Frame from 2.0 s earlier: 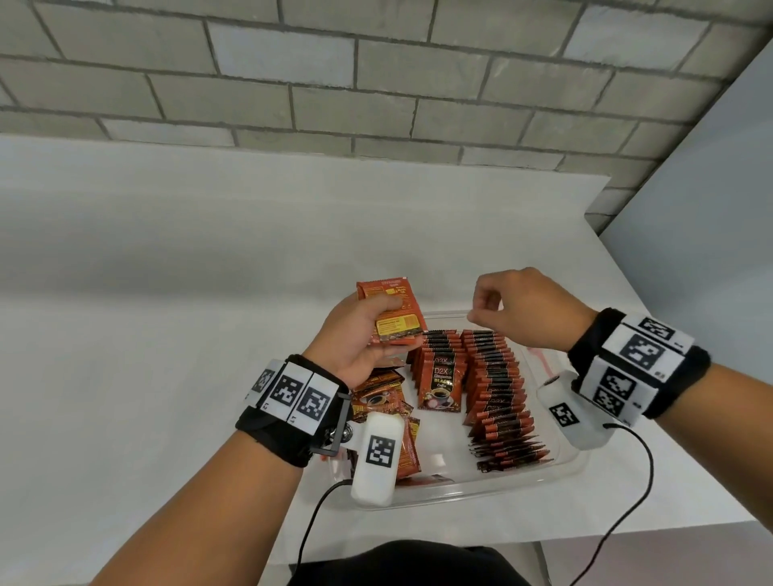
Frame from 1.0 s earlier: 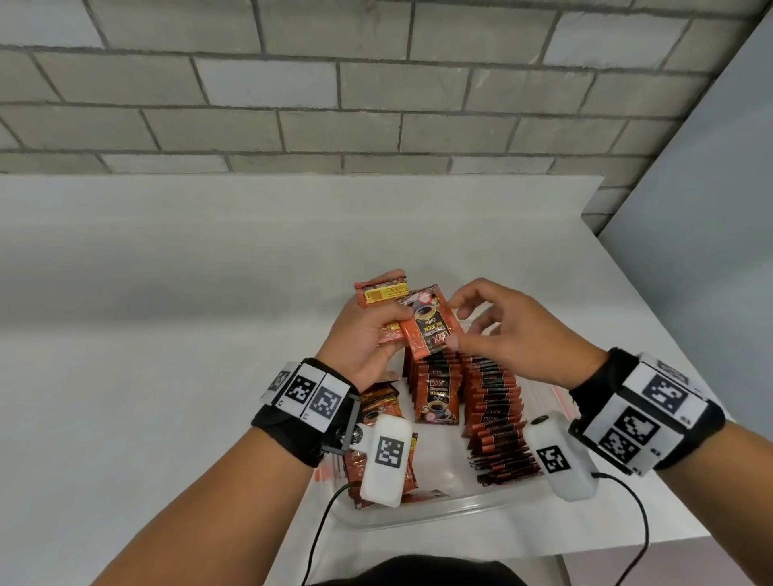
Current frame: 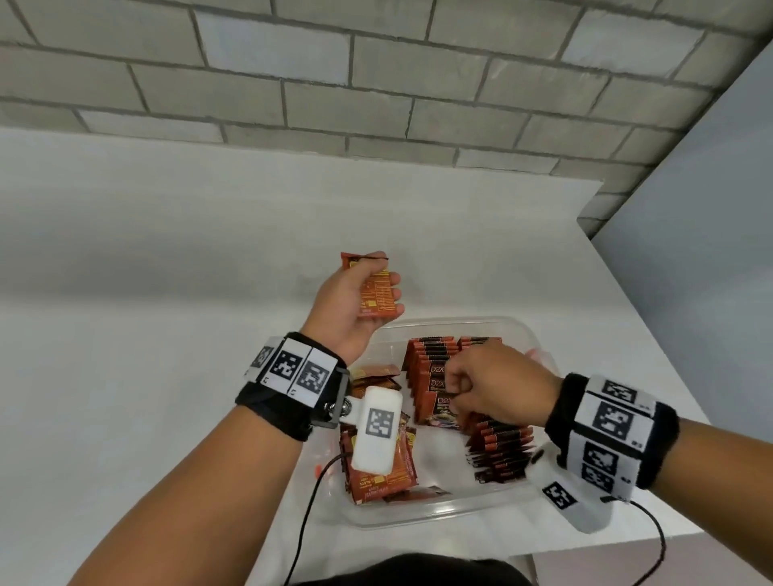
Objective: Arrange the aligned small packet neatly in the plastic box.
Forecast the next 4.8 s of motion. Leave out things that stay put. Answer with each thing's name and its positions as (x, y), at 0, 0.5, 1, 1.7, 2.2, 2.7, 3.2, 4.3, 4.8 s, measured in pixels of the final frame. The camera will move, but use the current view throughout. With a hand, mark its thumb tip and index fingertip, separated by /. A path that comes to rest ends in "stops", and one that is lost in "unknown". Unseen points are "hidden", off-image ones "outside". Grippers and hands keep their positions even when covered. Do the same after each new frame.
orange coffee packet: (443, 404) (434, 406) (431, 383) (429, 384) (437, 385) (437, 385) (437, 385) (437, 385) hidden
orange coffee packet: (372, 285) (360, 286) (354, 283) (355, 281) (373, 292) (432, 314) (425, 317) (444, 305) (433, 386)
orange coffee packet: hidden hidden hidden hidden hidden (399, 295) (386, 303) (390, 298) (364, 297)
left hand: (386, 263)/(387, 257) (369, 263)/(376, 257) (363, 260)/(370, 255) (366, 259)/(373, 255) (369, 270)/(389, 269) (428, 284)/(439, 288) (420, 311)/(422, 288) (428, 313)/(423, 303) (393, 278)/(394, 280)
right hand: (447, 404)/(454, 402) (445, 400)/(452, 395) (449, 375)/(452, 372) (443, 379)/(447, 366) (451, 331)/(453, 324) (447, 308)/(455, 302) (443, 340)/(444, 334) (456, 288)/(460, 286) (446, 377)/(448, 375)

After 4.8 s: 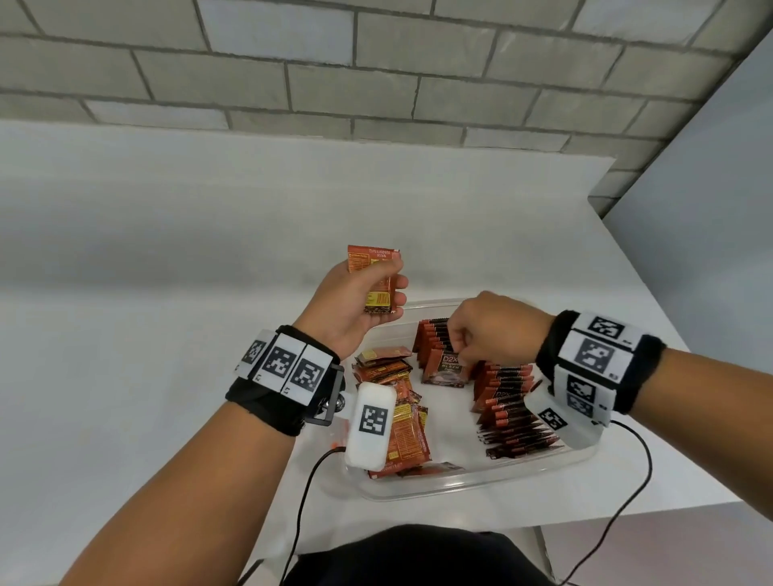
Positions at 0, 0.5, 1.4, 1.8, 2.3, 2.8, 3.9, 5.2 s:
orange coffee packet: (374, 279) (374, 276) (395, 283) (449, 265) (456, 274) (480, 297) (450, 377) (446, 375)
left hand: (403, 259)/(404, 261) (402, 262)/(406, 255) (400, 268)/(412, 261) (422, 249)/(430, 275) (437, 265)/(442, 253) (439, 293)/(442, 302) (453, 306)/(447, 321) (451, 310)/(450, 326)
right hand: (457, 357)/(459, 355) (466, 348)/(466, 353) (445, 309)/(448, 294) (469, 262)/(476, 263) (475, 293)/(477, 294) (490, 282)/(486, 282) (460, 353)/(458, 356) (455, 406)/(485, 401)

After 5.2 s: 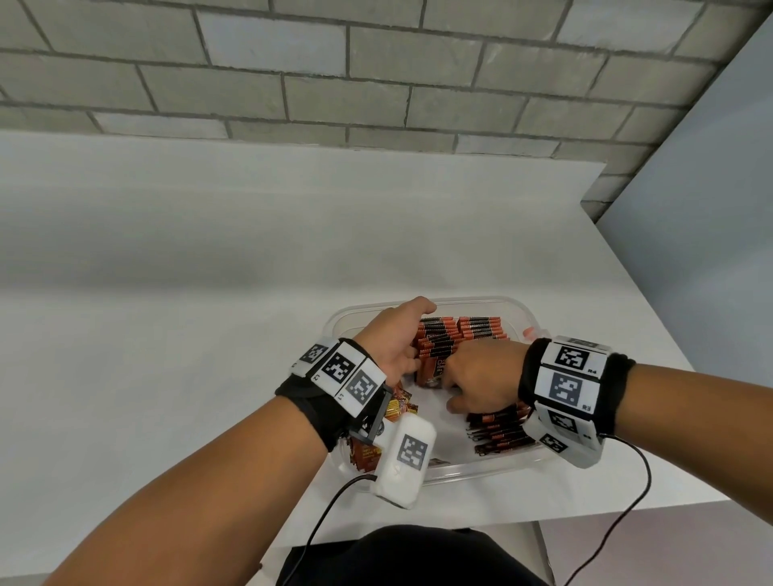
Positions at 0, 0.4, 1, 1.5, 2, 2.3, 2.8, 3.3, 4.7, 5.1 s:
bunch of orange coffee packets: hidden hidden hidden (377, 362) (365, 360) (359, 360) (350, 367) (358, 330) (303, 322) (305, 320)
orange coffee packet: (388, 434) (388, 434) (388, 434) (388, 434) (388, 434) (388, 434) (388, 434) (388, 434) (386, 435) (390, 414)
left hand: (437, 308)/(437, 323) (438, 309)/(434, 324) (434, 307)/(429, 322) (383, 281)/(390, 292) (327, 319)/(328, 311) (331, 329)/(332, 317) (330, 328)/(329, 314) (304, 290)/(305, 284) (322, 308)/(333, 267) (325, 306)/(334, 266)
right hand: (442, 402)/(471, 397) (441, 400)/(471, 396) (441, 399)/(466, 394) (437, 400)/(443, 392) (385, 361)/(380, 353) (383, 361)/(384, 356) (366, 371)/(371, 367) (376, 319)/(373, 325) (384, 420)/(383, 409) (396, 404)/(397, 398)

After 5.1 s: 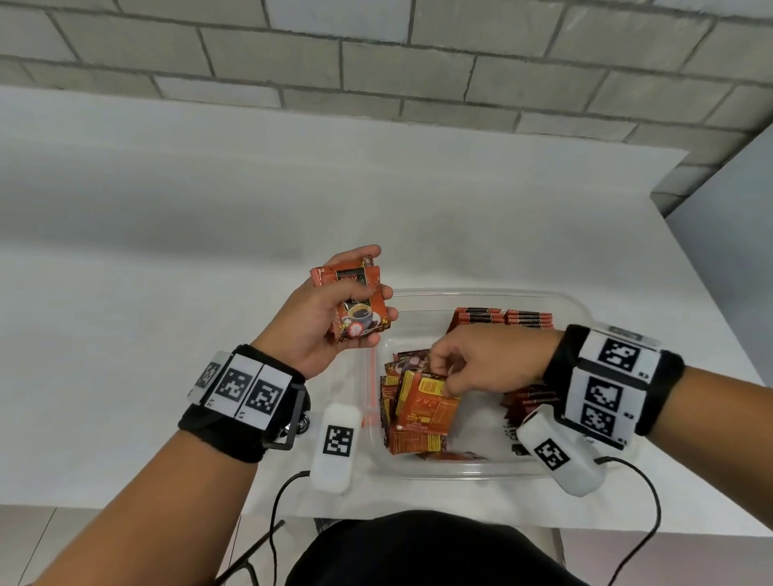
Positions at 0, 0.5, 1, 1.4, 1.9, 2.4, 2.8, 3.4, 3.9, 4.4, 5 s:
bunch of orange coffee packets: (354, 300) (354, 298) (359, 299) (400, 294) (435, 278) (445, 288) (458, 289) (457, 279) (459, 273) (468, 283) (481, 287)
orange coffee packet: (428, 402) (429, 377) (423, 389) (450, 292) (476, 280) (506, 288) (521, 294) (522, 287) (526, 281) (535, 285) (487, 294)
left hand: (373, 287)/(385, 246) (374, 284)/(387, 246) (377, 289)/(390, 250) (428, 261)/(447, 257) (469, 281)/(478, 228) (467, 281)/(475, 242) (475, 294)/(483, 251) (475, 286)/(473, 235) (469, 283)/(477, 251) (465, 260)/(478, 258) (488, 288)/(515, 283)
right hand: (437, 393)/(439, 388) (438, 365)/(438, 364) (430, 374)/(432, 370) (462, 271)/(455, 266) (470, 282)/(486, 224) (498, 291)/(496, 264) (512, 294)/(509, 266) (516, 285)/(502, 266) (521, 281)/(508, 261) (526, 285)/(516, 258) (477, 295)/(512, 209)

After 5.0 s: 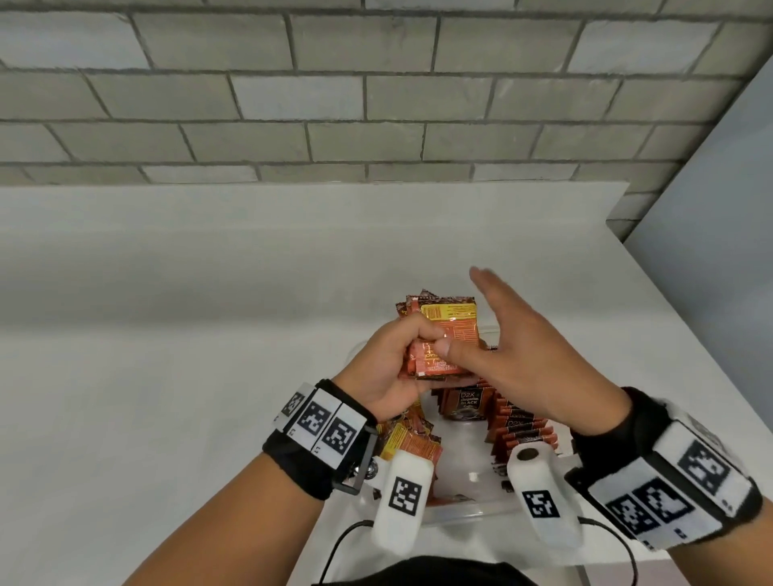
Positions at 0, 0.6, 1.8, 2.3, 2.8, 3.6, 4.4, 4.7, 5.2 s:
bunch of orange coffee packets: (435, 335) (444, 346) (414, 350) (396, 333) (380, 325) (372, 323) (400, 332) (416, 334) (410, 325)
orange coffee packet: (448, 337) (456, 354) (475, 317) (421, 337) (459, 369) (454, 403) (463, 409) stops
orange coffee packet: hidden hidden (419, 359) (402, 346) (388, 335) (373, 332) (404, 339) (432, 338) (458, 306)
left hand: (445, 333)/(470, 325) (480, 347)/(480, 315) (437, 326)/(449, 324) (423, 341)/(433, 295) (409, 308)/(404, 287) (394, 305)/(395, 291) (422, 318)/(427, 299) (420, 296)/(447, 304) (446, 316)/(439, 287)
right hand: (434, 341)/(459, 260) (426, 400)/(421, 281) (474, 319)/(484, 307) (437, 371)/(419, 336) (470, 355)/(469, 353) (480, 392)/(475, 398) (445, 319)/(443, 301) (443, 328)/(441, 292) (472, 322)/(468, 312)

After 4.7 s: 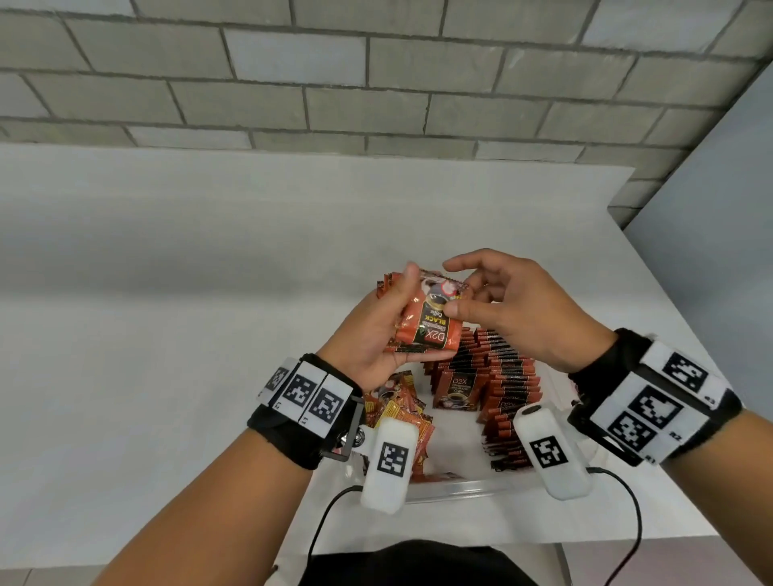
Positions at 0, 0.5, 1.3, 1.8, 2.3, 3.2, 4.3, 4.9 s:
bunch of orange coffee packets: (413, 311) (408, 301) (391, 303) (390, 305) (390, 306) (417, 314) (382, 296) (378, 295)
orange coffee packet: (431, 313) (460, 281) (457, 378) (448, 394) (443, 389) (457, 389) hidden hidden
orange coffee packet: hidden (415, 306) (398, 309) (396, 311) (396, 312) (448, 318) (457, 388) (453, 390)
left hand: (420, 271)/(447, 281) (445, 292)/(438, 264) (418, 283)/(413, 268) (415, 286)/(415, 271) (414, 287)/(415, 274) (449, 298)/(458, 282) (401, 274)/(398, 267) (398, 273)/(397, 263)
right hand: (442, 305)/(441, 268) (471, 300)/(468, 290) (461, 372)/(449, 365) (458, 380)/(454, 378) (464, 372)/(461, 375) (456, 313)/(453, 284) (467, 380)/(467, 373) (476, 387)/(484, 387)

